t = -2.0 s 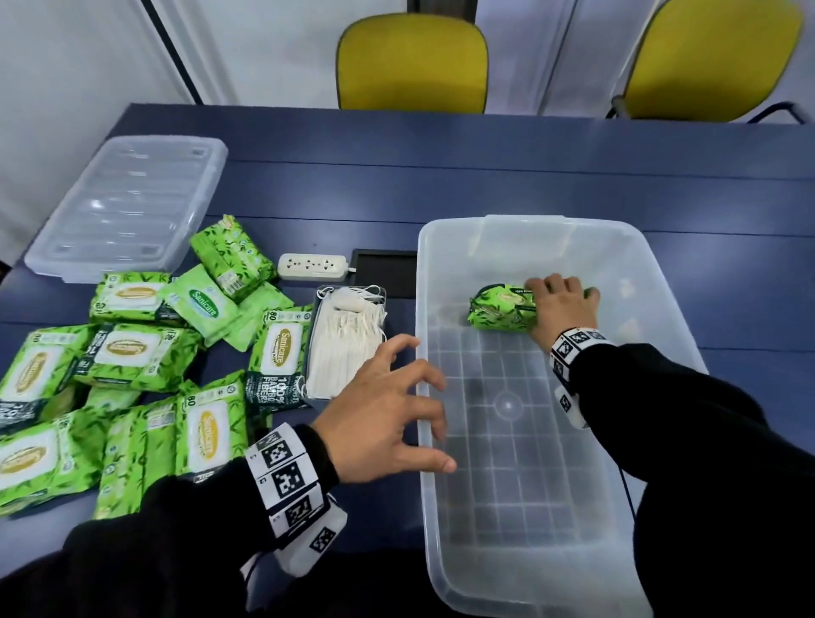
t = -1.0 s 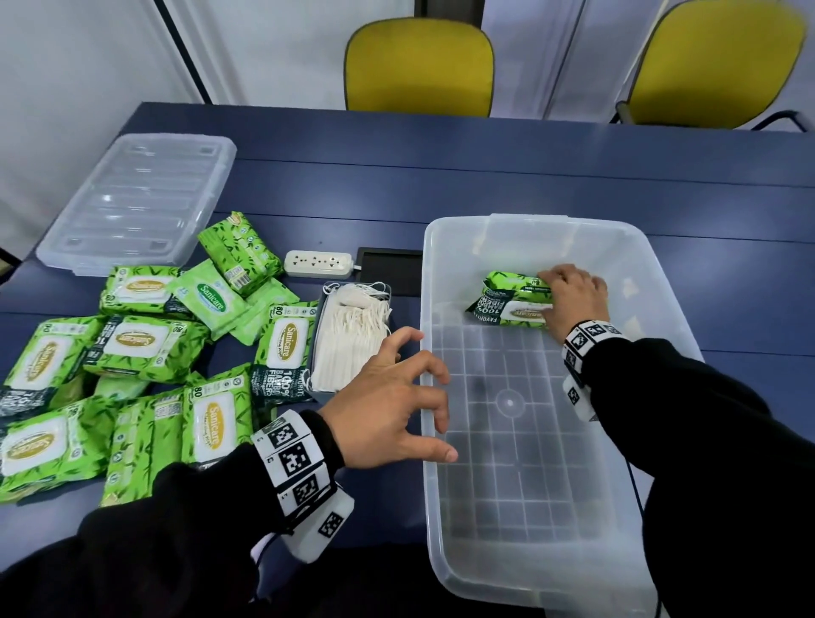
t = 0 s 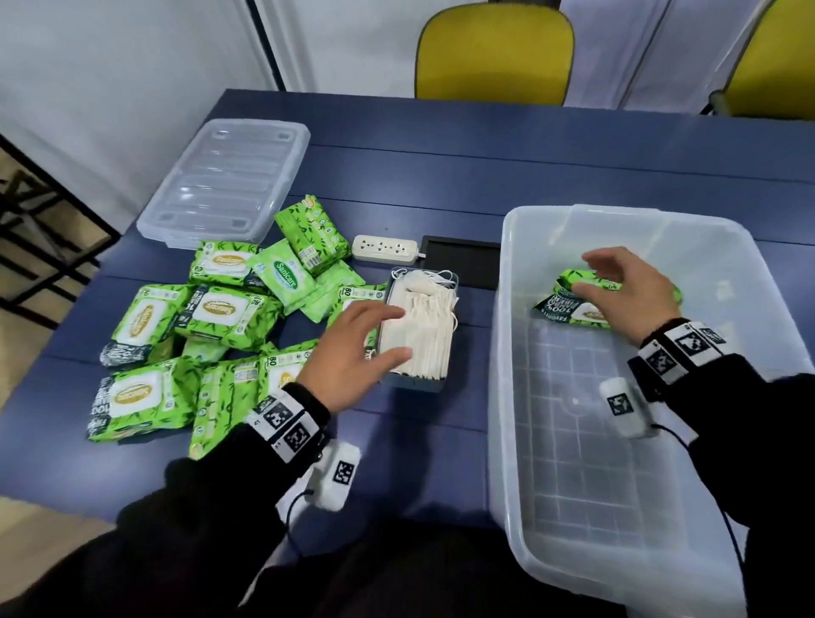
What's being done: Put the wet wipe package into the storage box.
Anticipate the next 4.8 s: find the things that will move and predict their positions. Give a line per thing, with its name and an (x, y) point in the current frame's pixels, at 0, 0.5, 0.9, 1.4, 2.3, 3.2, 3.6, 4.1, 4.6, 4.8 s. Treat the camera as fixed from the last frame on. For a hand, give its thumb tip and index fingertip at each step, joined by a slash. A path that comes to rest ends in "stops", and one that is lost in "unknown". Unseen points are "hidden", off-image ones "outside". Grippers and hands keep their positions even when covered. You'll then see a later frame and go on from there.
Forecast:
large green wet wipe pack: (288, 370) (290, 393) (282, 373) (434, 312) (611, 316) (609, 329) stops
large green wet wipe pack: (225, 403) (225, 403) (225, 403) (225, 403) (225, 403) (225, 403) (231, 414) (316, 390) (433, 330) (584, 259)
left hand: (409, 351)/(401, 315) (336, 404)/(278, 351) (312, 370)/(245, 337) (396, 362)/(367, 282) (532, 409)/(533, 306) (363, 326)/(358, 306) (273, 444)/(202, 408) (278, 383)/(311, 381) (342, 321)/(354, 332) (326, 337)/(323, 334)
right hand: (572, 286)/(583, 261) (543, 283)/(544, 275) (462, 291)/(451, 287) (450, 314)/(435, 284) (604, 342)/(600, 285) (575, 317)/(599, 263) (557, 294)/(563, 264) (408, 415)/(381, 296) (457, 380)/(447, 286) (582, 310)/(595, 226)

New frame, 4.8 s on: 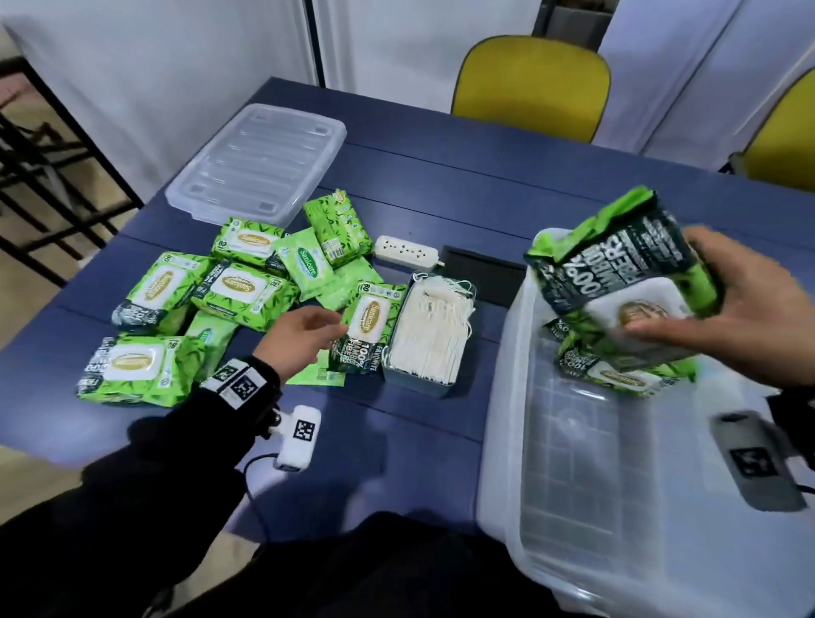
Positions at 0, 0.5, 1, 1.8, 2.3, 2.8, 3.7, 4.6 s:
large green wet wipe pack: (624, 280) (608, 380) (609, 379) (623, 395) (603, 382) (585, 370) stops
large green wet wipe pack: (368, 326) (371, 318) (372, 318) (370, 306) (574, 335) (619, 420) (583, 408) (557, 406)
clear plastic storage box: (649, 420) (649, 420) (649, 420) (649, 420) (649, 420) (649, 420) (597, 415) (561, 403)
left hand: (346, 326)/(343, 322) (374, 348)/(341, 319) (381, 351)/(337, 334) (360, 330)/(335, 308) (528, 366)/(553, 295) (539, 433)/(550, 356) (478, 412)/(493, 322) (449, 397)/(466, 310)
right hand: (616, 328)/(635, 253) (604, 413)/(620, 363) (603, 414)/(621, 340) (577, 403)/(568, 350) (547, 394)/(551, 264) (608, 447)/(610, 392) (557, 426)/(583, 344) (500, 382)/(518, 341)

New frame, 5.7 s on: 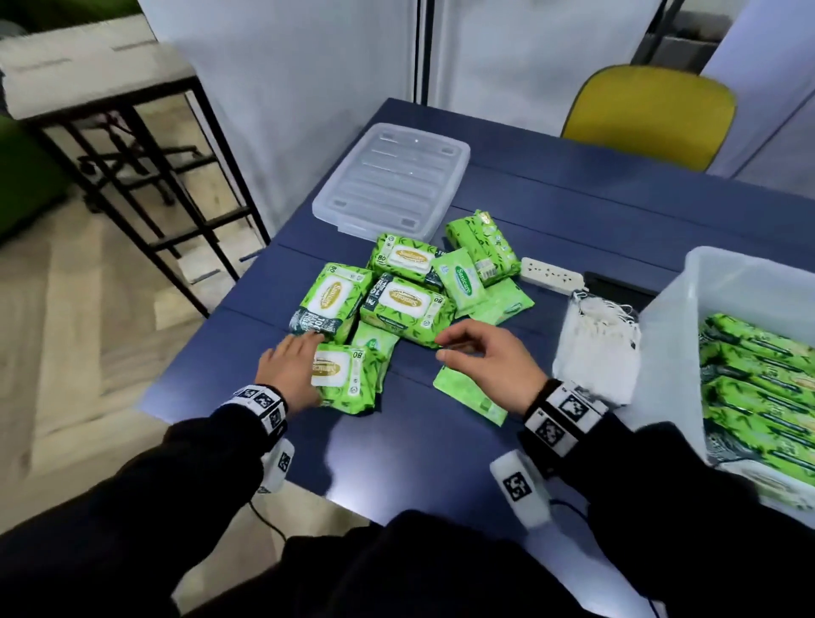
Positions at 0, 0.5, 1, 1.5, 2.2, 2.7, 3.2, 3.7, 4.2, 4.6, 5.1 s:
large green wet wipe pack: (337, 376) (337, 407) (321, 398) (357, 322) (761, 356) outside (786, 554) (728, 538) (716, 541) (739, 534) (720, 537)
large green wet wipe pack: (407, 307) (400, 307) (404, 333) (487, 323) outside outside outside stops
clear plastic storage box: (745, 408) (745, 408) (745, 408) (745, 408) (745, 408) (745, 408) (745, 408) outside outside outside outside
left hand: (324, 398)/(320, 336) (338, 443)/(329, 382) (321, 420)/(308, 379) (359, 335)/(358, 318) (736, 391)/(704, 325) outside outside (734, 432)/(720, 373) (711, 467)/(737, 382) (722, 472)/(742, 393) (716, 472)/(742, 392)
right hand: (434, 356)/(436, 345) (408, 310)/(418, 289) (395, 344)/(433, 309) (482, 372)/(510, 322) (788, 511)/(773, 440) (809, 478)/(794, 441) outside (752, 559)/(751, 518) (753, 580)/(728, 514) (780, 559)/(727, 470) (740, 530)/(721, 499)

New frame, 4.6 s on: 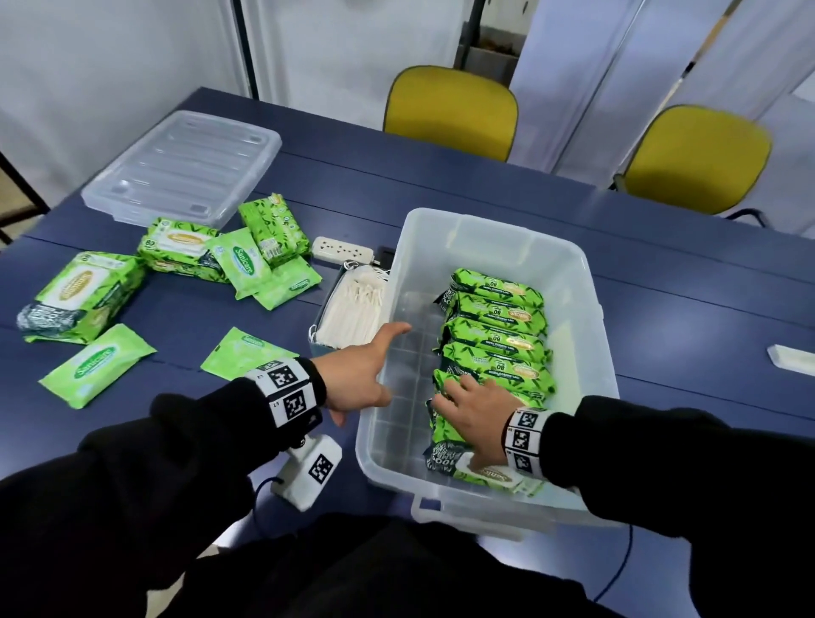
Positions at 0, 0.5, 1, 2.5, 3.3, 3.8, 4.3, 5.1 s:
large green wet wipe pack: (183, 247) (183, 247) (183, 247) (183, 247) (183, 247) (183, 247) (184, 247) (206, 275)
left hand: (384, 392)/(409, 322) (383, 394)/(409, 321) (383, 392)/(406, 321) (378, 386)/(405, 317) (392, 390)/(403, 313) (246, 297)/(238, 261) (63, 272)/(39, 266) (99, 284)/(83, 291)
right hand: (473, 465)/(438, 397) (453, 448)/(448, 427) (463, 483)/(472, 486) (433, 399)/(440, 369) (463, 309)/(498, 297) (293, 211)/(295, 204) (161, 224)/(175, 214) (161, 260)/(198, 233)

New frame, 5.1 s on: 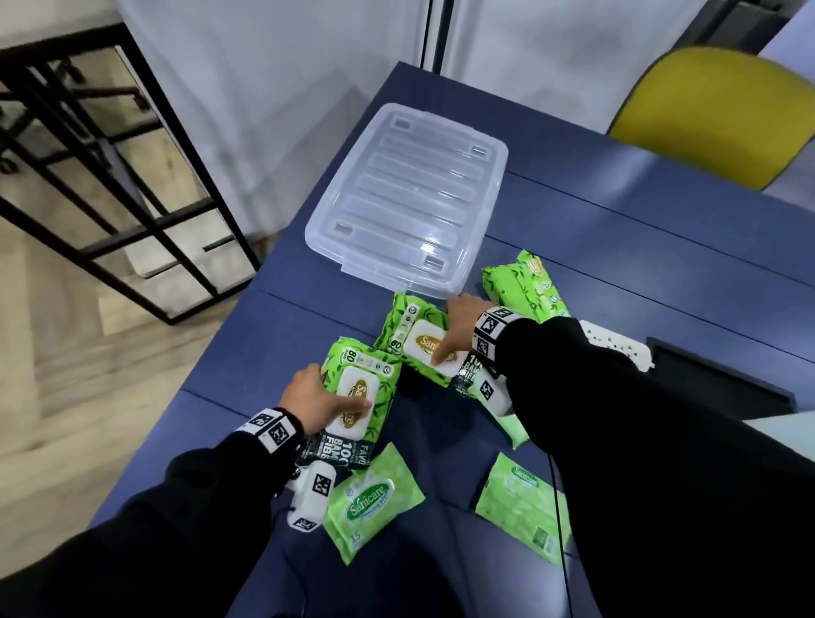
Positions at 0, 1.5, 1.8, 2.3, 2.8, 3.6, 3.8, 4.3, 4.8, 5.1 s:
large green wet wipe pack: (353, 400) (502, 590) stops
large green wet wipe pack: (430, 344) (766, 525) outside outside outside outside outside outside outside outside
clear plastic storage box: (790, 427) (790, 427) (790, 427) (790, 427) (805, 542) outside outside outside outside outside
left hand: (376, 403)/(338, 387) outside outside outside outside outside outside outside outside outside
right hand: (427, 362)/(450, 311) outside outside outside outside outside outside outside outside outside

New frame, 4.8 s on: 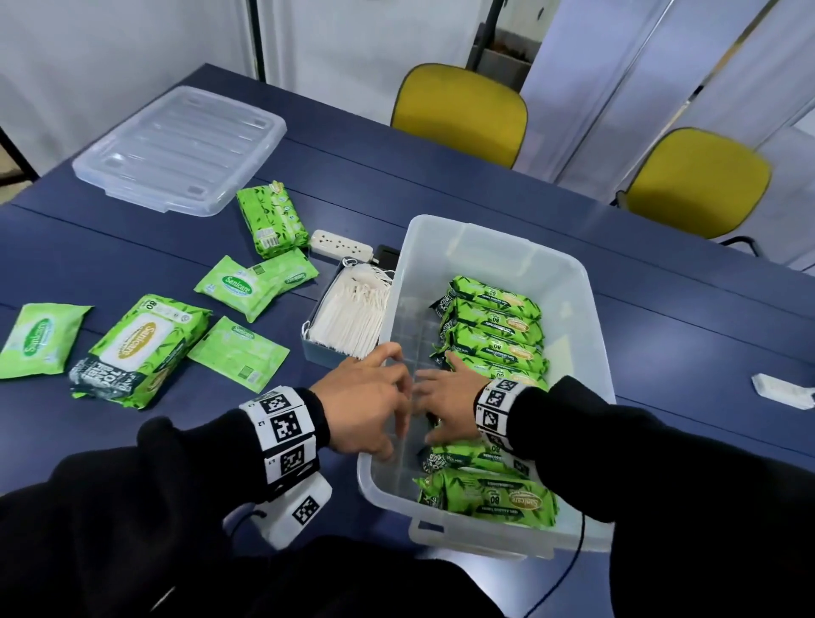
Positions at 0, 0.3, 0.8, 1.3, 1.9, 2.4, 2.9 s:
large green wet wipe pack: (140, 349) (140, 349) (140, 349) (134, 337) (153, 346) (147, 320) (144, 299)
large green wet wipe pack: (271, 219) (271, 219) (271, 219) (271, 219) (271, 218) (287, 228) (245, 230)
clear plastic storage box: (490, 385) (493, 383) (427, 268) stops
left hand: (395, 457)/(405, 431) (395, 458)/(403, 432) (403, 458)/(417, 426) (159, 313)/(147, 292) (149, 359)/(131, 321) (147, 317)/(129, 307) (151, 292)/(130, 289)
right hand: (423, 441)/(417, 416) (439, 435)/(435, 414) (414, 390)/(419, 361) (300, 227)/(294, 224) (245, 216)/(279, 214) (239, 237)/(278, 200) (218, 198)/(205, 201)

